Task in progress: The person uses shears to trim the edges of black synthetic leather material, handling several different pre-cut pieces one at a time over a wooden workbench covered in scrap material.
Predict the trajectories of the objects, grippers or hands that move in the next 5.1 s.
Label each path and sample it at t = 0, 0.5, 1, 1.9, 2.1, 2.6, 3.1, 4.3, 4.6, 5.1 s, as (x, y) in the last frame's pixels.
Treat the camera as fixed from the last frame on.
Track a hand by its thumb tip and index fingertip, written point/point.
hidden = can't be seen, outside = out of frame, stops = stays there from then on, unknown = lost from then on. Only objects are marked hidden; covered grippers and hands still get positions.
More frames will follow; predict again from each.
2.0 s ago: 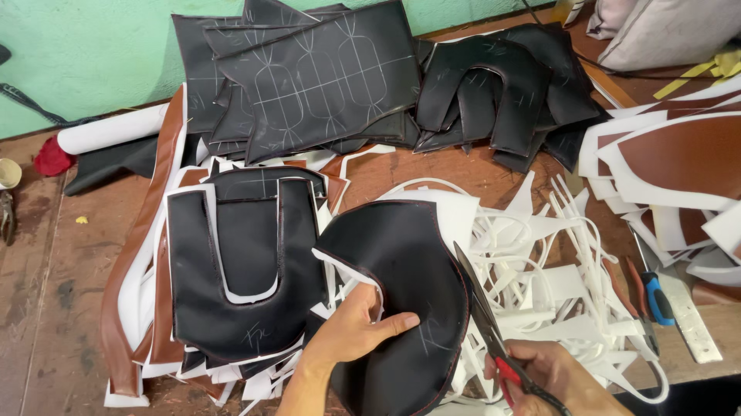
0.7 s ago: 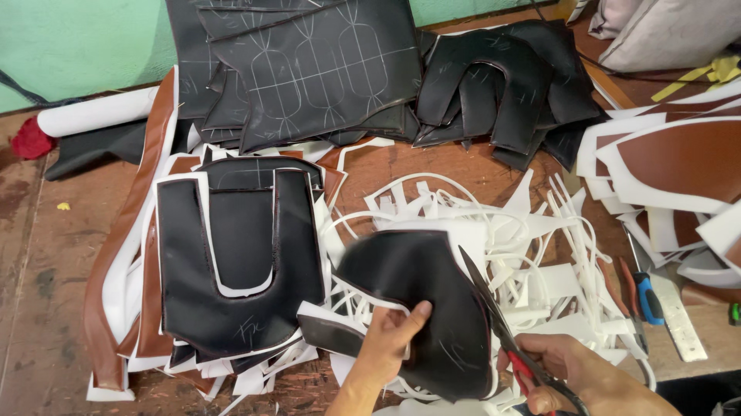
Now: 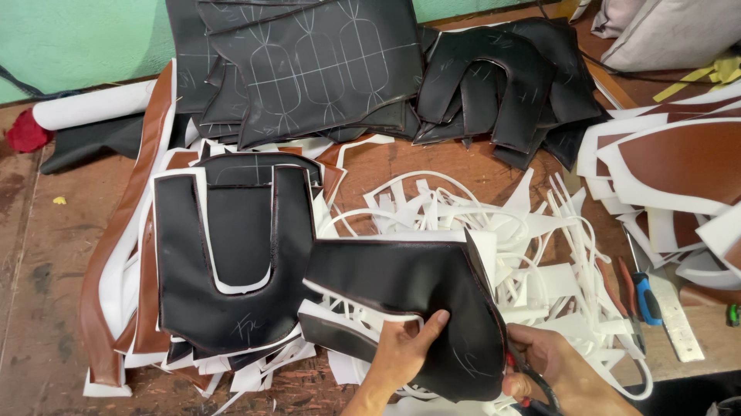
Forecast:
red and black handled shears: (501, 329) (502, 332) (528, 353) (504, 353) (504, 365) (490, 334) (485, 320) (626, 249) (507, 315) (417, 335)
U-shaped black leather piece: (426, 303) (431, 303) (421, 274) (425, 280) (424, 283) (434, 300) (442, 307) (481, 296) (362, 244) (367, 277)
left hand: (444, 316)/(441, 302) (432, 308)/(428, 278) (429, 289)/(425, 266) (418, 317)/(417, 269) (423, 326)/(423, 282) (439, 365)/(442, 318) (453, 399)/(468, 351) (382, 326)/(396, 294) (362, 258)/(373, 239) (421, 358)/(421, 352)
right hand: (506, 381)/(483, 343) (498, 382)/(477, 341) (536, 401)/(518, 383) outside/(502, 393) (508, 405)/(498, 395) (512, 399)/(505, 340) (490, 358)/(493, 319) (566, 262)/(561, 226) (481, 278)/(473, 273) (408, 319)/(409, 323)

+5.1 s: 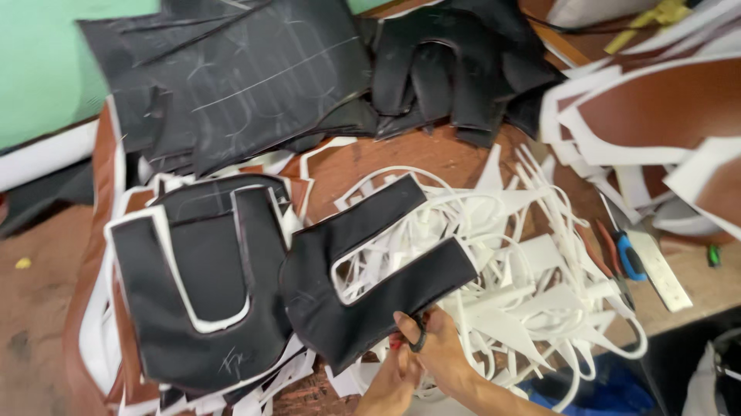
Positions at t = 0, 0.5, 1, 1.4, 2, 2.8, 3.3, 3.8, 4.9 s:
red and black handled shears: (410, 330) (464, 337) (470, 336) (473, 335) (507, 374) (498, 370) (485, 369) (479, 374) (455, 371)
U-shaped black leather piece: (353, 277) (334, 278) (337, 276) (338, 277) (328, 298) (341, 317) (351, 320) (354, 331) (357, 336)
left hand: (420, 349)/(420, 341) (346, 298)/(358, 286) (345, 297)/(353, 282) (344, 300)/(352, 283) (337, 329)/(330, 309) (354, 352)/(350, 332) (375, 360)/(372, 343) (383, 372)/(384, 352) (393, 366)/(395, 354)
right hand: (398, 316)/(401, 319) (481, 387)/(441, 358) (471, 399)/(455, 354) (466, 399)/(463, 361) outside/(517, 389) outside/(528, 399) outside/(508, 399) (490, 408)/(482, 398) (479, 407)/(472, 401)

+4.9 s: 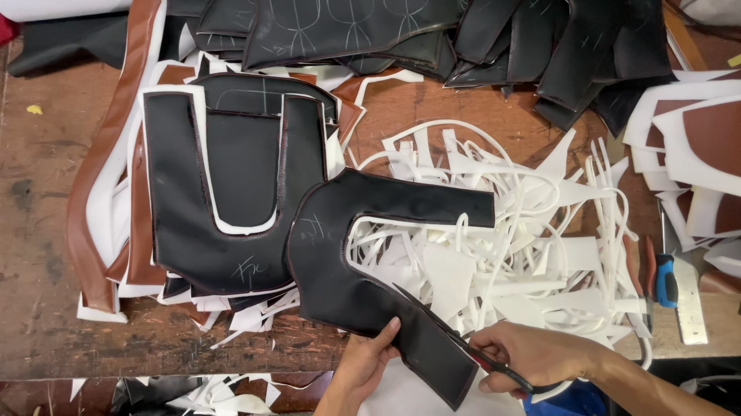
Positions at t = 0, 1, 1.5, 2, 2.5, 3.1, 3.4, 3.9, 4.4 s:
red and black handled shears: (467, 347) (452, 333) (438, 324) (465, 311) (406, 279) (463, 358) (486, 360) stops
U-shaped black leather piece: (365, 283) (366, 287) (368, 287) (378, 282) (398, 279) (424, 288) (438, 290) stops
left hand: (395, 322)/(398, 310) (397, 324)/(403, 317) (401, 328)/(413, 326) (299, 293)/(321, 279) (351, 294)/(350, 283) (385, 311)/(386, 307) (374, 297)/(380, 293) (387, 294)/(383, 277) (389, 294)/(388, 281)
right hand: (485, 387)/(476, 378) (474, 371)/(472, 369) (451, 352)/(451, 351) (458, 345)/(431, 332) (454, 341)/(441, 333) (455, 344)/(452, 343) (455, 357)/(456, 359) (463, 358)/(461, 355) (463, 357)/(462, 353)

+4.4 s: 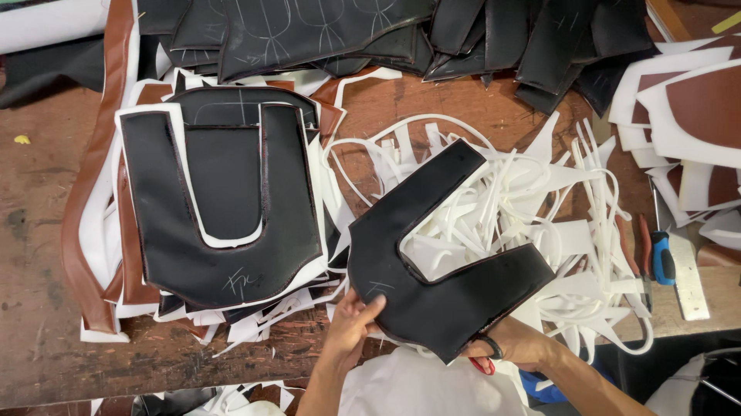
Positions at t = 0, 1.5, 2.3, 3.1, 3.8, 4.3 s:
red and black handled shears: (484, 352) (530, 400) (491, 383) (459, 285) (464, 278) (461, 262)
U-shaped black leather piece: (426, 283) (474, 319) (477, 299) (488, 318) (483, 339) (476, 339)
left hand: (380, 296)/(379, 283) (405, 265)/(403, 240) (414, 288)/(387, 244) (427, 299)/(407, 250) (437, 321)/(424, 265) (433, 331)/(429, 273)
right hand: (457, 353)/(457, 349) (510, 377)/(503, 373) (475, 374)/(484, 383) (481, 356)/(476, 348) (465, 312)/(454, 301) (456, 283)/(445, 275)

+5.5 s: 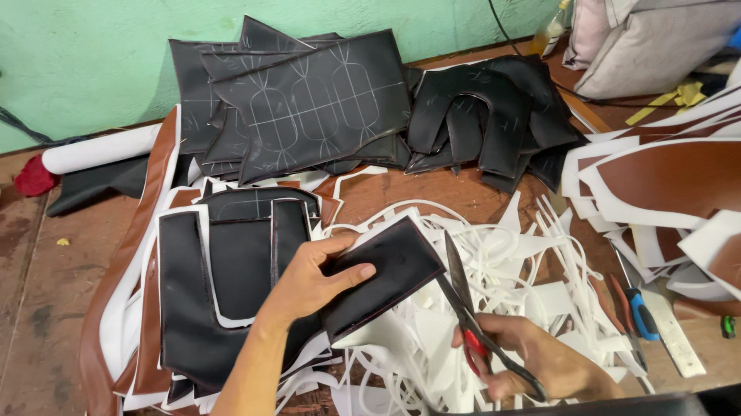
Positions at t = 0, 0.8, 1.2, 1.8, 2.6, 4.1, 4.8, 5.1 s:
red and black handled shears: (468, 321) (461, 327) (460, 327) (494, 358) (465, 376) (454, 350) (456, 323) (462, 318)
U-shaped black leather piece: (382, 277) (375, 297) (375, 287) (405, 297) (335, 226) (372, 259) (387, 276) (394, 284)
left hand: (370, 273)/(370, 257) (368, 288)/(362, 263) (366, 276)/(357, 236) (358, 286)/(379, 272) (351, 264)/(278, 204) (397, 312)/(358, 245) (424, 348)/(383, 273) (432, 354)/(391, 281)
right hand: (489, 393)/(460, 341) (469, 395)/(462, 356) (462, 396)/(462, 360) (500, 409)/(505, 366) outside/(491, 383) (462, 404)/(471, 351) (471, 379)/(446, 347) (470, 368)/(445, 335)

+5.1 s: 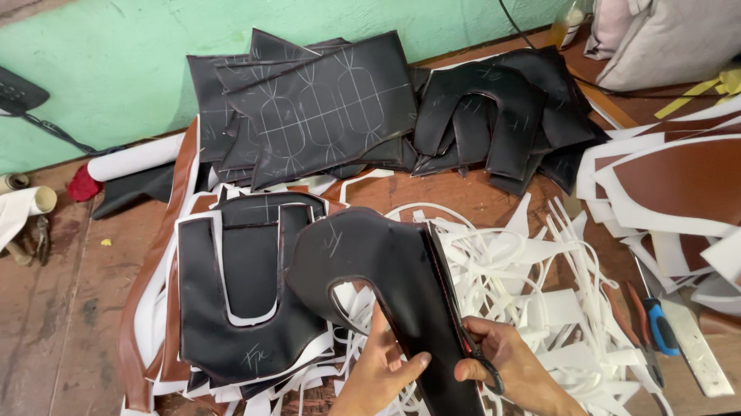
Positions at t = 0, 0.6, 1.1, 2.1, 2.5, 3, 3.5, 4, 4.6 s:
red and black handled shears: (459, 324) (497, 291) (530, 328) (463, 360) (459, 354) (424, 372) (443, 372) (440, 378) (443, 372)
U-shaped black leather piece: (382, 289) (418, 231) (488, 99) (496, 106) stops
U-shaped black leather piece: (249, 303) (249, 303) (249, 303) (258, 293) (270, 254) (340, 251) (318, 250) (339, 250) (359, 263)
left hand: (427, 358)/(391, 284) (435, 280)/(377, 210) (510, 157)/(493, 131) (270, 355)/(268, 307) (288, 265)/(275, 238) (357, 260)/(328, 210) (368, 266)/(310, 210) (375, 268)/(336, 224) (391, 277)/(347, 262)
right hand: (460, 374)/(443, 340) (491, 324)/(486, 321) (517, 359)/(519, 354) (445, 384)/(453, 384) (446, 390)/(456, 382) (431, 396)/(417, 392) outside/(437, 408) outside (442, 415)/(433, 402)

